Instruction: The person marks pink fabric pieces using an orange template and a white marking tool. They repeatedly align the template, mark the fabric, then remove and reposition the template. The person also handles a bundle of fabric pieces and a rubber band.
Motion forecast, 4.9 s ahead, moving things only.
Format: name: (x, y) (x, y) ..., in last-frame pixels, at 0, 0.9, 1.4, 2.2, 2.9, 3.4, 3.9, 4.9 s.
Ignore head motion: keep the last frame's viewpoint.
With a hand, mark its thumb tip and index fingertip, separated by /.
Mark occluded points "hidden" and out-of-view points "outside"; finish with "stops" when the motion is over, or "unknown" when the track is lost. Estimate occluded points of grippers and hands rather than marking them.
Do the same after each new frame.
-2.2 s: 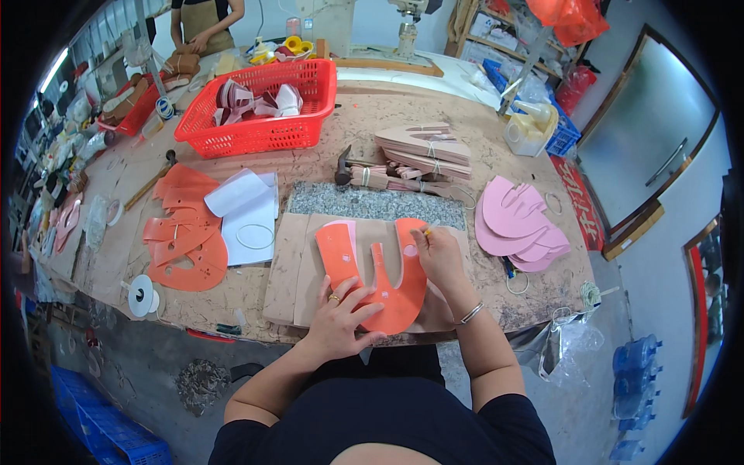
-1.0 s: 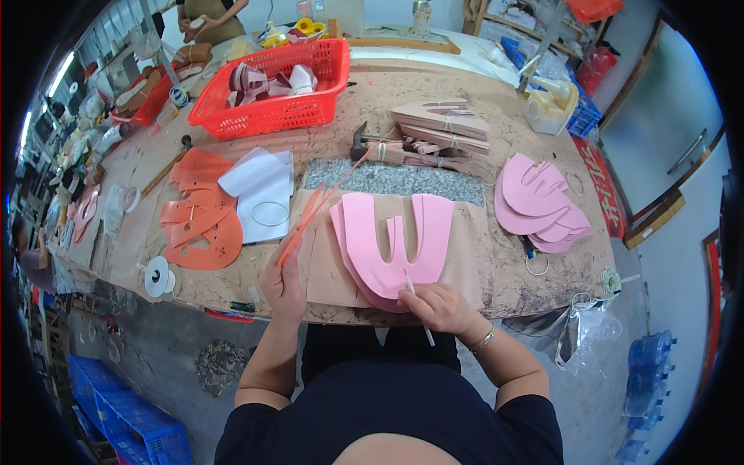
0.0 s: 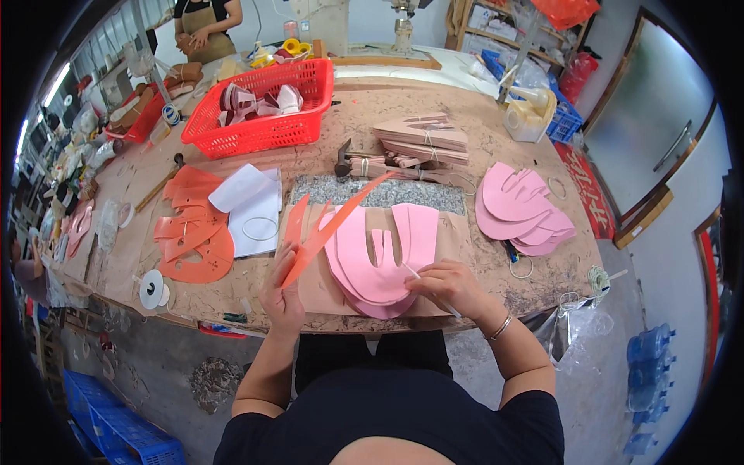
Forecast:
orange U-shaped template: (314, 242) (370, 274) (387, 279) (383, 282) (390, 277) (389, 276) (387, 272) (275, 215)
white marking pen: (430, 289) (557, 213) (467, 269) (382, 229) (440, 206) (434, 224) (402, 262) (423, 308)
pink U-shaped fabric piece: (386, 279) (532, 151) (509, 196) stops
pink U-shaped fabric piece: (384, 309) (384, 309) (384, 309) (384, 309) (384, 309) (384, 309) (384, 309) (384, 285)
left hand: (290, 272)/(293, 250) (350, 302)/(358, 283) (380, 329)/(381, 299) (385, 324)/(382, 294) (386, 324)/(382, 295) (384, 324)/(380, 296) (385, 324)/(381, 295) (254, 269)/(259, 244)
right hand: (416, 303)/(411, 290) (556, 182)/(553, 179) (463, 256)/(474, 240) (367, 232)/(369, 234) (420, 208)/(423, 218) (418, 225)/(427, 232) (385, 267)/(394, 271) (409, 300)/(406, 289)

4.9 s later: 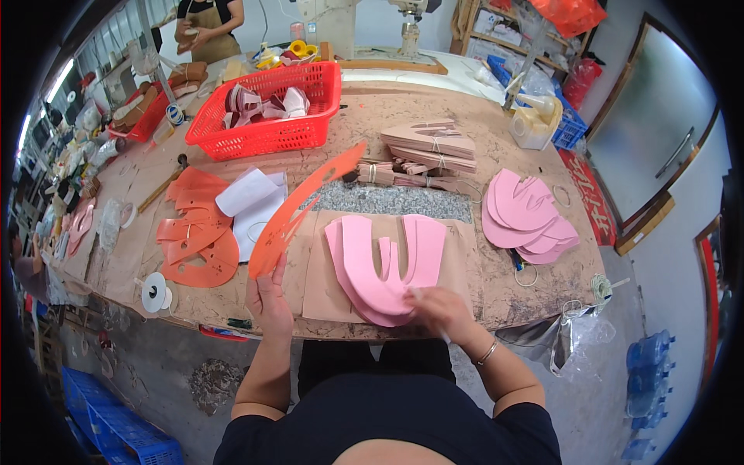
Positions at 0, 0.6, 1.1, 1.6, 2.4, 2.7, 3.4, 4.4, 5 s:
orange U-shaped template: (284, 221) (393, 282) (391, 285) (393, 284) (366, 267) (363, 265) (393, 282) (392, 286) (304, 226)
white marking pen: (430, 316) (437, 295) (441, 279) (444, 279) (374, 233) (376, 242) (439, 230) (413, 279) (429, 312)
pink U-shaped fabric piece: (392, 293) (511, 196) (506, 203) stops
pink U-shaped fabric piece: hidden (405, 233) (405, 233) (405, 233) (405, 233) (405, 233) (405, 233) (405, 233) (390, 295)
left hand: (260, 275)/(266, 250) (385, 331)/(388, 305) (385, 332)/(386, 307) (385, 329)/(387, 306) (385, 326)/(389, 299) (387, 325)/(390, 299) (386, 327)/(387, 301) (390, 329)/(389, 302) (277, 273)/(281, 259)
right hand: (416, 308)/(413, 297) (528, 212)/(533, 204) (422, 287)/(431, 262) (424, 286)/(433, 264) (363, 238)/(366, 240) (372, 238)/(374, 241) (425, 231)/(429, 236) (402, 279)/(399, 281) (413, 319)/(414, 307)

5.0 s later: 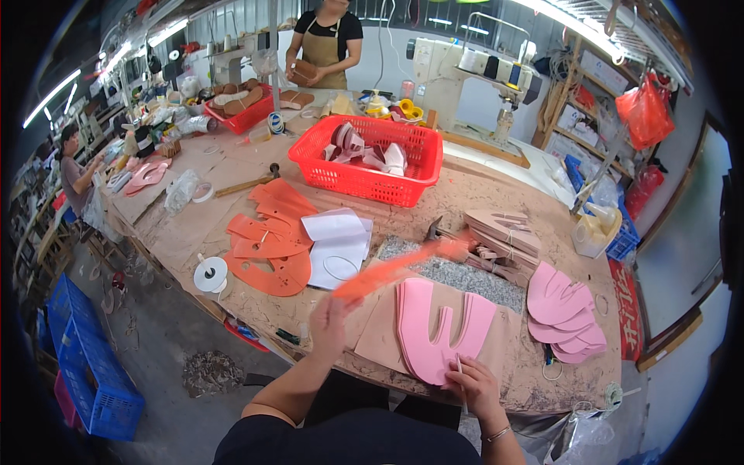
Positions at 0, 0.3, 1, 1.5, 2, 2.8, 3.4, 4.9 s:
orange U-shaped template: (381, 273) (376, 276) (435, 347) (436, 346) (436, 351) (435, 346) (436, 346) (350, 260)
white marking pen: (462, 379) (540, 354) (477, 353) (476, 356) (460, 309) (487, 300) (487, 306) (452, 380)
pink U-shaped fabric piece: (436, 355) (497, 297) (552, 300) stops
pink U-shaped fabric piece: hidden (427, 292) (427, 292) (427, 292) (427, 292) (427, 292) (427, 292) (432, 354)
left hand: (342, 305)/(349, 294) (349, 317)/(354, 299) (417, 387)/(422, 367) (420, 387)/(424, 356) (422, 384)/(425, 354) (419, 384)/(423, 355) (420, 384)/(423, 355) (321, 288)/(329, 270)
right hand: (445, 381)/(450, 371) (534, 323)/(533, 315) (460, 356)/(479, 334) (459, 357)/(476, 336) (443, 309)/(441, 307) (473, 299)/(471, 306) (475, 305)/(478, 310) (434, 382)/(441, 374)

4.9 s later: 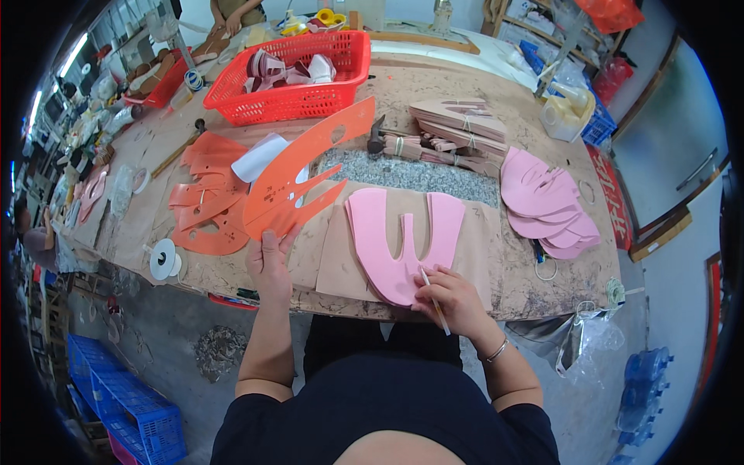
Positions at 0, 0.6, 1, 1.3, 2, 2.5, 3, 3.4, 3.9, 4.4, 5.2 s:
orange U-shaped template: (286, 192) (410, 261) (407, 260) (406, 259) (407, 259) (407, 265) (410, 260) (409, 259) (407, 261) (382, 240) (404, 256)
white marking pen: (435, 300) (604, 216) (485, 272) (450, 272) (468, 266) (384, 202) (464, 193) (456, 208) (425, 241) (483, 283) (590, 194)
pink U-shaped fabric piece: (405, 274) (581, 157) (533, 192) stops
pink U-shaped fabric piece: hidden (430, 208) (430, 208) (430, 208) (430, 208) (430, 208) (430, 208) (430, 208) (430, 208) (430, 208) (553, 162)
left hand: (262, 232)/(267, 210) (399, 307)/(404, 278) (398, 308)/(397, 275) (398, 307)/(396, 273) (400, 306)/(398, 273) (402, 305)/(400, 270) (401, 305)/(400, 271) (399, 305)/(399, 271) (401, 306)/(399, 271) (354, 274)/(357, 255) (391, 296)/(390, 265)
right hand: (416, 305)/(421, 295) (597, 194)/(597, 190) (466, 254)/(479, 233) (429, 281)/(437, 255) (450, 252)/(455, 229) (376, 207)/(383, 210) (442, 197)/(444, 207) (442, 208)/(447, 214) (408, 246)/(414, 252) (451, 258)/(452, 256) (589, 167)/(589, 165)

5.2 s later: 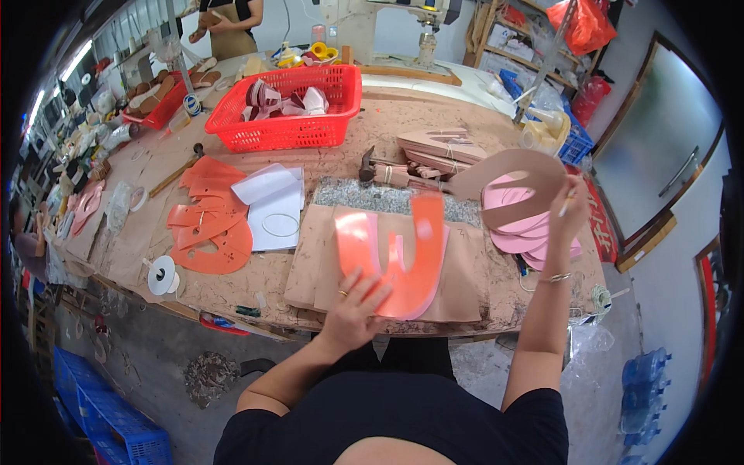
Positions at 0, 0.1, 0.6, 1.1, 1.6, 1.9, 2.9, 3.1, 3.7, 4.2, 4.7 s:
white marking pen: (566, 206) (586, 195) (448, 280) (444, 286) (446, 260) (385, 235) (424, 255) (419, 260) (421, 256) (442, 235) (438, 233)
pink U-shaped fabric piece: (529, 180) (552, 164) (524, 213) stops
left hand: (385, 311)/(383, 283) (400, 325)/(396, 296) (403, 326)/(396, 295) (403, 324)/(398, 286) stops
right hand: (563, 181)/(563, 179) (580, 179)/(581, 176) (431, 284)/(442, 265) (425, 289)/(433, 272) (423, 249)/(423, 236) (370, 237)/(373, 239) (406, 265)/(408, 269) (400, 270)/(404, 271) (411, 257)/(413, 260) (427, 235)/(429, 241) (427, 236)/(427, 235)

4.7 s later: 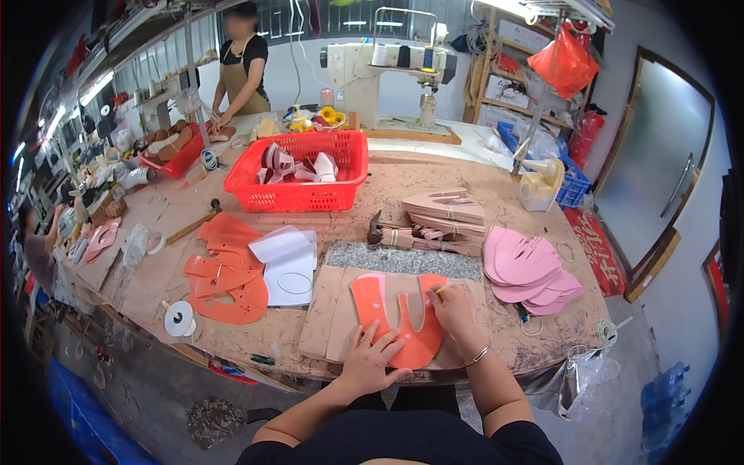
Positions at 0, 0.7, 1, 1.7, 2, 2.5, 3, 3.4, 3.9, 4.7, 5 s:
orange U-shaped template: (407, 331) (325, 306) (376, 321) (406, 338) (404, 336) (404, 334) (404, 334) (397, 335) (406, 333) stops
white marking pen: (439, 289) (429, 365) (533, 275) (446, 345) (439, 350) (439, 349) (434, 299) (387, 288) (462, 288) (453, 296) (449, 290)
pink U-shaped fabric piece: (381, 287) (402, 342) (488, 251) (520, 268) stops
left hand: (407, 372)/(403, 342) (318, 333)/(320, 317) (365, 355)/(369, 334) (404, 379)/(395, 348) (394, 373)/(390, 342) stops
right hand: (429, 293)/(430, 292) (412, 365)/(415, 355) (535, 253)/(529, 252) (431, 345)/(440, 320) (424, 349)/(437, 324) (423, 348)/(437, 325) (410, 292)/(407, 293) (375, 288)/(382, 294) (453, 279)/(442, 288) (443, 288)/(444, 294) (435, 290)/(442, 294)

